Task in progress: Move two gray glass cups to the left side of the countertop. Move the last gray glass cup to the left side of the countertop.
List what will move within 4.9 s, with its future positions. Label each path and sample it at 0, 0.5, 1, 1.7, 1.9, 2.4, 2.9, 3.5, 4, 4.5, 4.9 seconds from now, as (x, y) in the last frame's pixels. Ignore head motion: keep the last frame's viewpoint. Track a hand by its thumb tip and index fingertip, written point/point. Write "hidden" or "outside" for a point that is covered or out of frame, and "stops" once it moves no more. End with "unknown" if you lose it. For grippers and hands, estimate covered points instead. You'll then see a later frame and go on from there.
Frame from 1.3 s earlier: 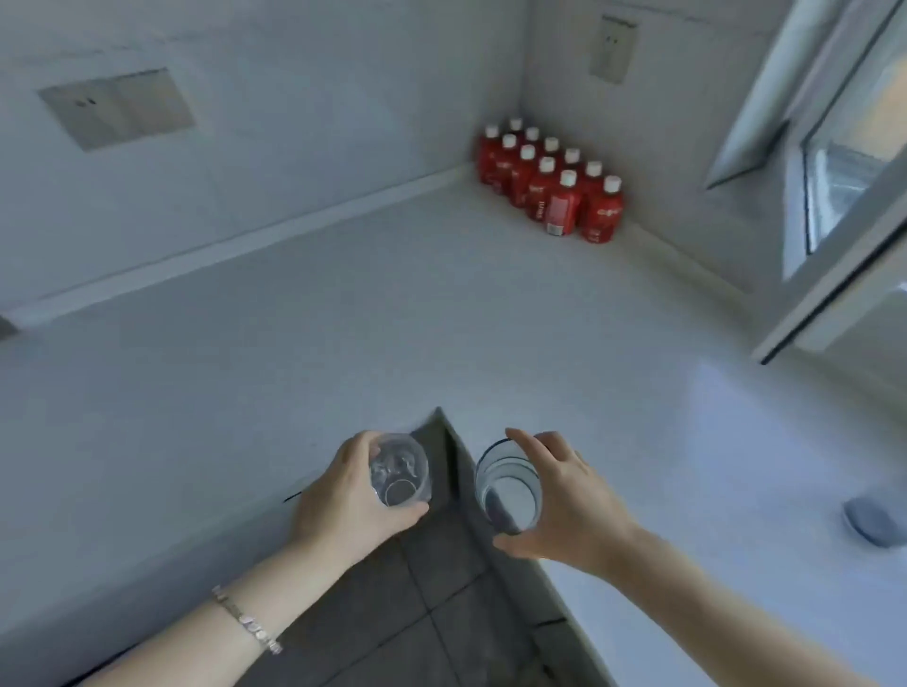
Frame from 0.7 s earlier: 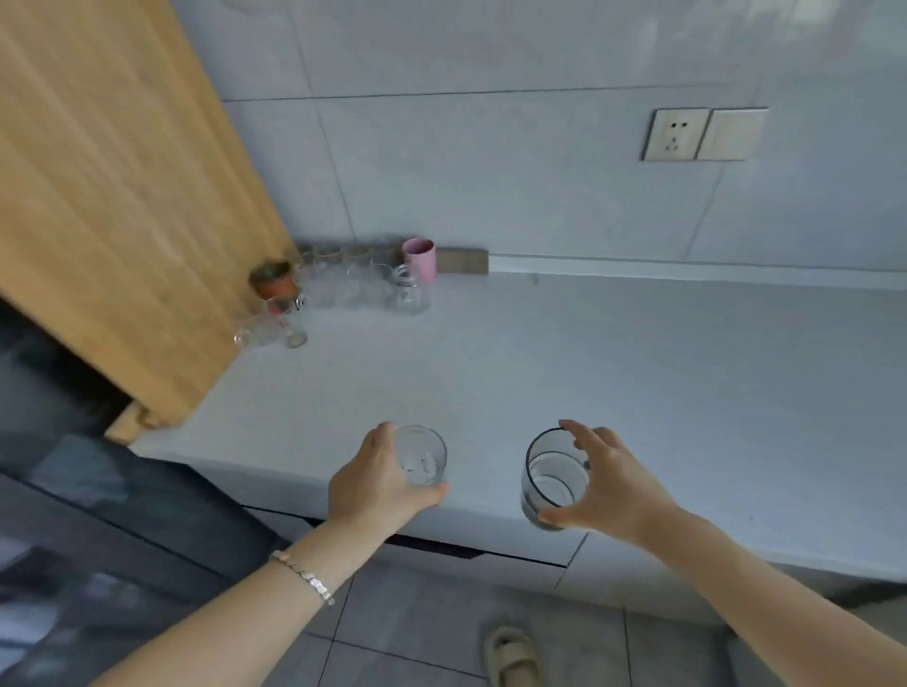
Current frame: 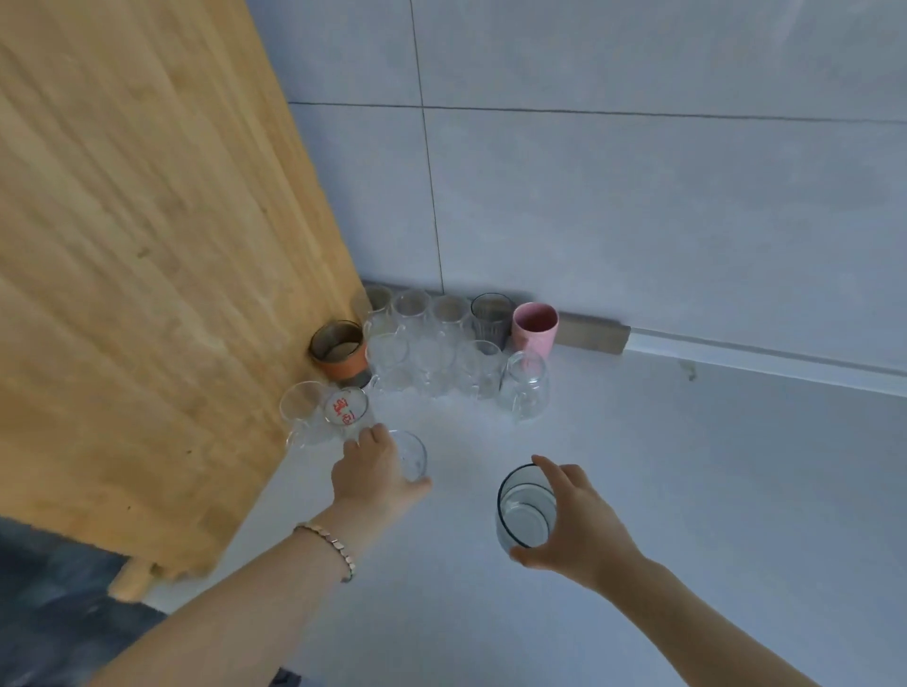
clear glass mug: (405, 458) (432, 427) (414, 422) hidden hidden hidden hidden hidden hidden hidden hidden
wide gray glass cup: (526, 510) (502, 479) (475, 448) (456, 433) stops
left hand: (433, 475)/(381, 438) (444, 435)/(415, 393) (407, 437)/(421, 393) (439, 412)/(453, 376) (556, 473)/(564, 452) outside unknown
right hand: (507, 550)/(530, 447) (460, 491)/(506, 418) (429, 455)/(482, 394) (498, 495)/(524, 473) (626, 588)/(649, 568) unknown

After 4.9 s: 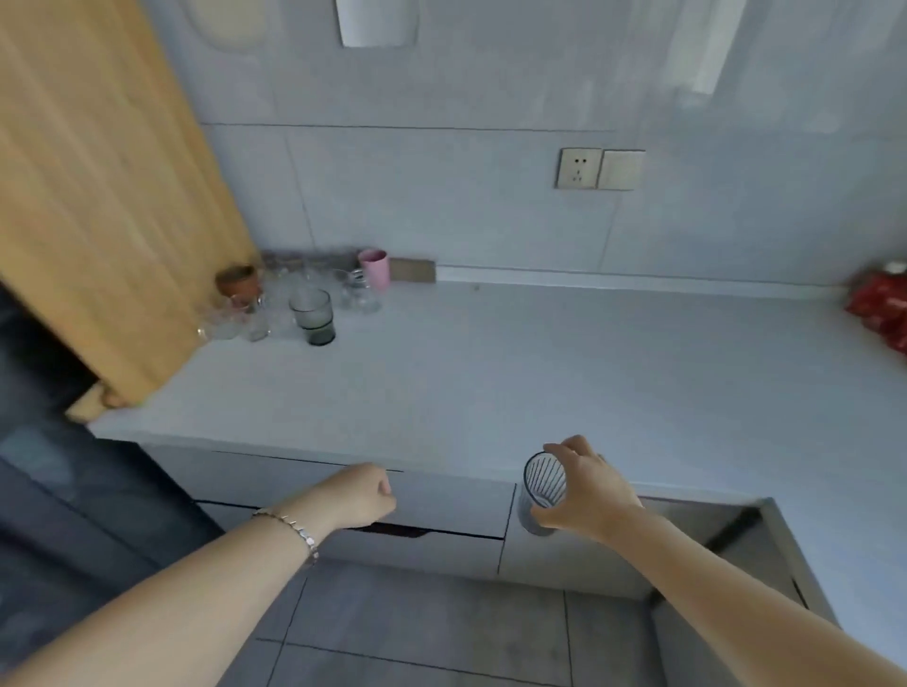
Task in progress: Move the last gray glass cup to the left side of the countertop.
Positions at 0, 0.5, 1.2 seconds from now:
ribbed gray glass cup: (543, 492) (396, 367) (349, 315)
left hand: (380, 500)/(377, 503) (271, 383)/(268, 382) (263, 323)/(265, 329)
right hand: (528, 506)/(539, 439) (379, 370)/(392, 330) (326, 310)/(355, 296)

